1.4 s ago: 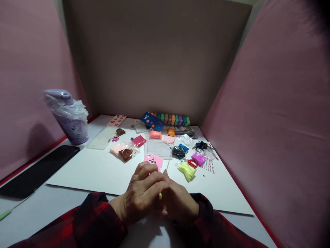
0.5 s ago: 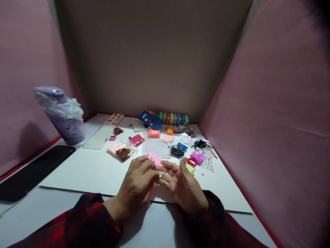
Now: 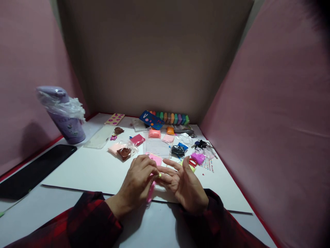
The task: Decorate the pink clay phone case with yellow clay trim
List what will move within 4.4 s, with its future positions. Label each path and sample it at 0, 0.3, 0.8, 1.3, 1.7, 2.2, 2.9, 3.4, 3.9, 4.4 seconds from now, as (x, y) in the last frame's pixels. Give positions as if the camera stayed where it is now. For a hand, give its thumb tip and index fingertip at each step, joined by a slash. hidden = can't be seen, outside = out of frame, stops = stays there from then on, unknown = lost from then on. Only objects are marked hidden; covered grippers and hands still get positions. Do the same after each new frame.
small piece of yellow clay: (160, 175) (158, 172) (157, 173) (157, 174) hidden hidden hidden hidden (129, 160) hidden
left hand: (156, 174)/(159, 177) (156, 171)/(157, 175) (156, 171)/(158, 175) (156, 173)/(154, 176) (157, 176)/(162, 176) (140, 152)/(141, 152) (139, 158)/(137, 167) (139, 156)/(138, 164) (139, 156)/(135, 164) (138, 152)/(134, 165)
right hand: (185, 155)/(166, 160) (186, 154)/(166, 160) (184, 158)/(167, 158) (174, 163)/(163, 163) (176, 162)/(165, 160) (175, 158)/(168, 162) (166, 166)/(161, 171) (167, 168)/(163, 171) (175, 167)/(171, 167) (184, 168)/(178, 169)

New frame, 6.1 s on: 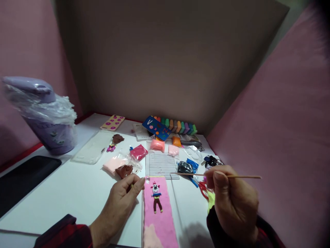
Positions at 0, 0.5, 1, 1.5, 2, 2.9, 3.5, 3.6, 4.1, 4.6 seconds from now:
long wooden skewer: (217, 176) (226, 182) (231, 183) (228, 177) (243, 214) (237, 237) (232, 236) (232, 233) (231, 219) (232, 221)
left hand: (144, 179)/(138, 194) (145, 179)/(138, 191) (146, 179)/(137, 190) (147, 180)/(140, 190) (144, 175)/(139, 185) (149, 181)/(146, 188) (150, 181)/(149, 195) stops
right hand: (213, 172)/(204, 177) (200, 187)/(193, 191) (200, 192)/(193, 198) (194, 190)/(189, 200) (201, 203)/(189, 206) (195, 235)/(182, 237) outside (186, 246)/outside (187, 240)/outside (185, 241)/outside

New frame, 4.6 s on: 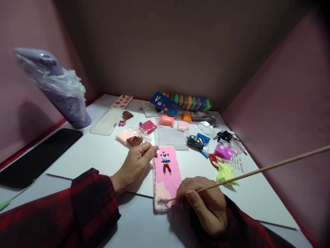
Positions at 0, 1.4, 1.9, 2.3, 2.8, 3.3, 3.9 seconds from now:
small piece of yellow clay: hidden hidden (148, 152) (151, 154) (155, 158) (152, 155) hidden
long wooden skewer: (240, 177) (246, 175) (248, 177) (249, 176) (253, 178) (247, 175) (247, 174)
left hand: (157, 147)/(156, 158) (161, 157)/(155, 167) (156, 150)/(155, 155) (159, 154)/(162, 159) (161, 158)/(158, 165) (158, 154)/(160, 155) (157, 151)/(157, 155)
right hand: (189, 192)/(179, 203) (188, 183)/(179, 194) (190, 183)/(180, 191) (190, 181)/(180, 189) (193, 179)/(181, 186) stops

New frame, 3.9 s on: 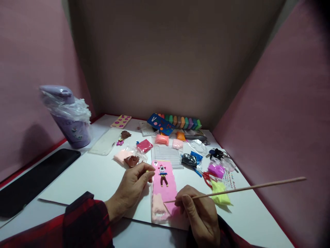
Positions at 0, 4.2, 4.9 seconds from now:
long wooden skewer: (233, 191) hidden (218, 223)
long pack of multicolored clay: (179, 122) (188, 127) (188, 145)
left hand: (153, 170)/(154, 174) (165, 131)/(162, 123) (161, 151)/(158, 144)

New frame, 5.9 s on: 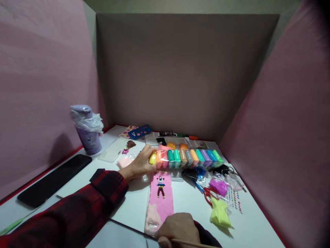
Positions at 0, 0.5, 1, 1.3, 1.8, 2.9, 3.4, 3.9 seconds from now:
long wooden skewer: (191, 243) (205, 246) (201, 247) (201, 247) outside (239, 235) (243, 239) (211, 239)
right hand: (161, 245)/(168, 247) (162, 246)/(169, 245) outside (162, 247)/(170, 247) (161, 247)/(171, 247) (179, 233)/(166, 234) (177, 235)/(164, 237) (166, 242)/(158, 234)

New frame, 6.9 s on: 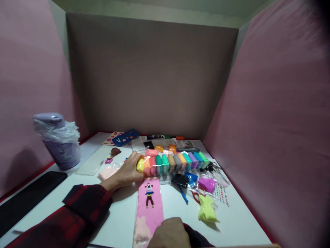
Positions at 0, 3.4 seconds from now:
long pack of multicolored clay: (173, 163) (169, 136)
left hand: (145, 174)/(146, 162) (151, 151)/(146, 157)

